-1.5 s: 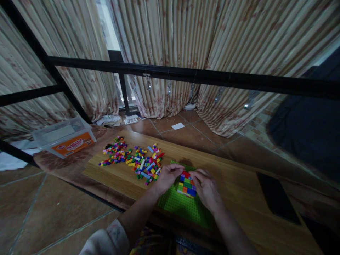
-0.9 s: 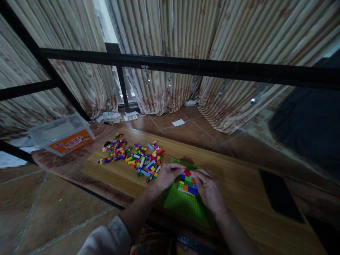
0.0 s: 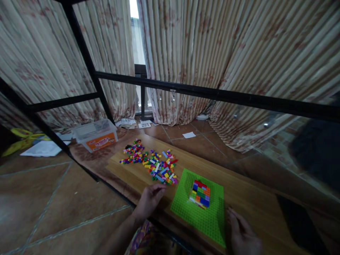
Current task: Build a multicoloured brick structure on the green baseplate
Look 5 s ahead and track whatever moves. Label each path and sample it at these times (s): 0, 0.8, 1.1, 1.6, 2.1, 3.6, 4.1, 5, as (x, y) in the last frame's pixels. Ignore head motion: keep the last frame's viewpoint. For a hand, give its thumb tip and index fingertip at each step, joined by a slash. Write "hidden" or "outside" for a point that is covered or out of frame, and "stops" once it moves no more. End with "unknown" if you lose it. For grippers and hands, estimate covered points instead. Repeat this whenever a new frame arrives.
long white brick: hidden hidden (163, 170) (201, 202) (201, 193) (200, 185) stops
left hand: (167, 191)/(168, 191) (157, 170)/(157, 171) (160, 172)/(161, 173) (196, 199)/(199, 204) (199, 189)/(201, 194) (197, 180)/(200, 183) (196, 180)/(200, 183) (199, 181)/(202, 188)
right hand: (231, 216)/(228, 212) (226, 216)/(225, 213) (226, 216)/(224, 211) (210, 212)/(206, 203) (205, 196)/(202, 194) (208, 186)/(204, 186) (207, 186)/(204, 186) (206, 184)/(200, 186)

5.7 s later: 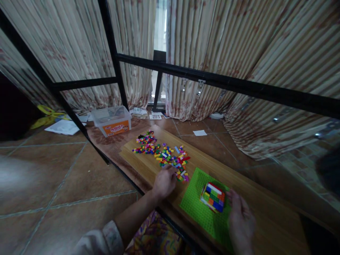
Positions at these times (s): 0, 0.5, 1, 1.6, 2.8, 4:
long light blue brick: hidden (173, 174) (201, 194) (216, 197) (216, 189) (217, 191)
left hand: (176, 176)/(181, 175) (171, 174)/(173, 173) (195, 192)/(197, 193) (210, 190)/(212, 194) (212, 183)/(213, 184) (214, 185)/(213, 184)
right hand: (234, 195)/(228, 192) (232, 205)/(228, 201) (223, 216)/(219, 207) (223, 202)/(217, 199) (222, 192)/(221, 191) (222, 192)/(222, 191)

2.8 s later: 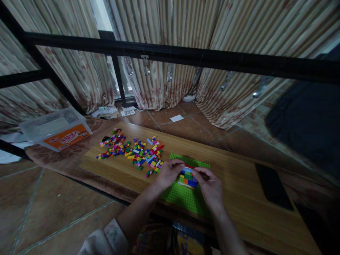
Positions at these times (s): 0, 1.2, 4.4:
left hand: (185, 165)/(187, 165) (186, 166)/(186, 166) (133, 187)/(139, 186)

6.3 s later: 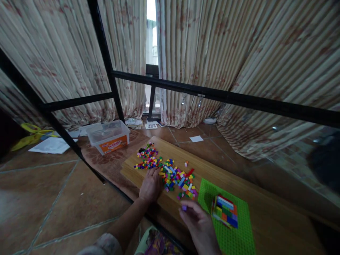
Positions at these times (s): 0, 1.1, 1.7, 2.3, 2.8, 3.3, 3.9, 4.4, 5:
small purple brick: (184, 208) (237, 203) (235, 203) (235, 204) (238, 204) stops
right hand: (181, 209)/(180, 204) (241, 207)/(235, 201) (237, 203)/(232, 202) (238, 207)/(232, 201) (202, 231)/(196, 223) (216, 227)/(212, 220) (215, 220)/(212, 214) (207, 216)/(204, 209) (179, 185)/(182, 177)

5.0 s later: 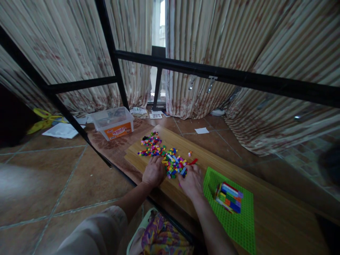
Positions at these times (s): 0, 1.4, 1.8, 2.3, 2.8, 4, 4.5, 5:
long light blue brick: (183, 171) (179, 222) (168, 207) (175, 192) (222, 208) (229, 191) stops
left hand: (161, 164)/(165, 159) (186, 215)/(182, 213) (168, 198)/(167, 196) (174, 188)/(172, 194) (222, 199)/(215, 207) (225, 184)/(224, 186) stops
right hand: (181, 173)/(184, 166) (182, 221)/(178, 214) (185, 181)/(182, 176) (187, 193)/(182, 183) (231, 217)/(223, 210) (242, 196)/(235, 195) (246, 195)/(243, 191) (239, 191)/(236, 187)

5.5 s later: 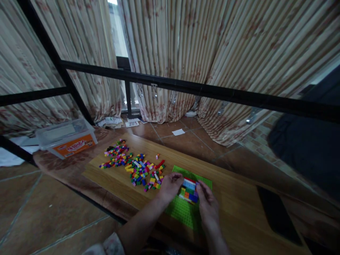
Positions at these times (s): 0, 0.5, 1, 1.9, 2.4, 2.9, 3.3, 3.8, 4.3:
short white brick: (156, 176) (156, 176) (156, 176) (156, 176) (157, 182) (159, 189) (190, 197) (197, 188) (197, 188)
left hand: (184, 177)/(185, 177) (191, 178)/(192, 184) (190, 178)/(193, 181) (124, 186)/(128, 178) (127, 174)/(131, 170) (144, 177)/(149, 174) (164, 192)/(169, 189) (180, 191)/(187, 183) (183, 193)/(190, 184)
right hand: (199, 184)/(198, 180) (199, 181)/(193, 181) (199, 183)/(194, 184) (146, 193)/(146, 189) (158, 176)/(158, 179) (161, 190)/(158, 190) (191, 203)/(192, 197) (198, 191)/(197, 190) (196, 191)/(196, 188)

